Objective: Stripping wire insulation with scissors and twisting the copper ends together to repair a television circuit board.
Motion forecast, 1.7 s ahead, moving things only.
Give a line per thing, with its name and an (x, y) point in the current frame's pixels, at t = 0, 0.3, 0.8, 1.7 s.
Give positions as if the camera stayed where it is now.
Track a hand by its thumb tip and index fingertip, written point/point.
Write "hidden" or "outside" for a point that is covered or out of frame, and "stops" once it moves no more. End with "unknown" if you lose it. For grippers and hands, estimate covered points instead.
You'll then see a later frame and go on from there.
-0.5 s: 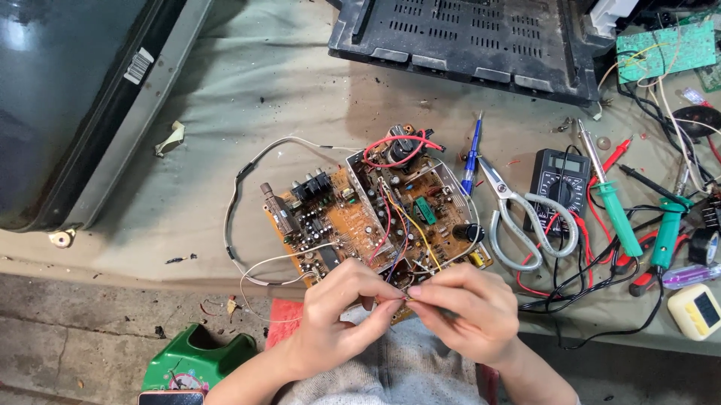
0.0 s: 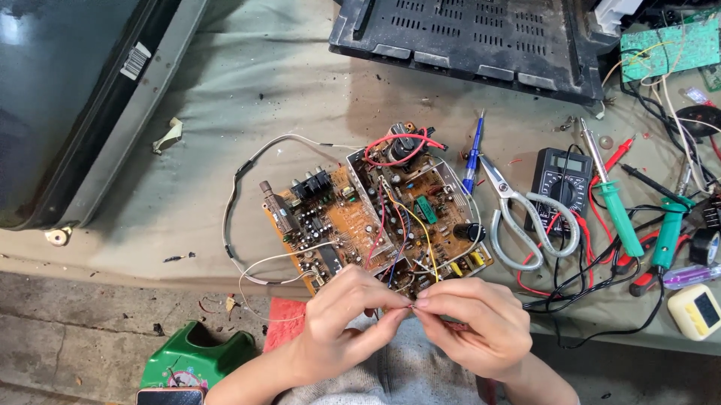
left hand: (405, 307)/(403, 304) (407, 309)/(404, 302) (402, 301)/(402, 295) (400, 316)/(421, 302)
right hand: (417, 310)/(424, 303) (422, 310)/(424, 303) (431, 325)/(423, 305) (430, 310)/(437, 313)

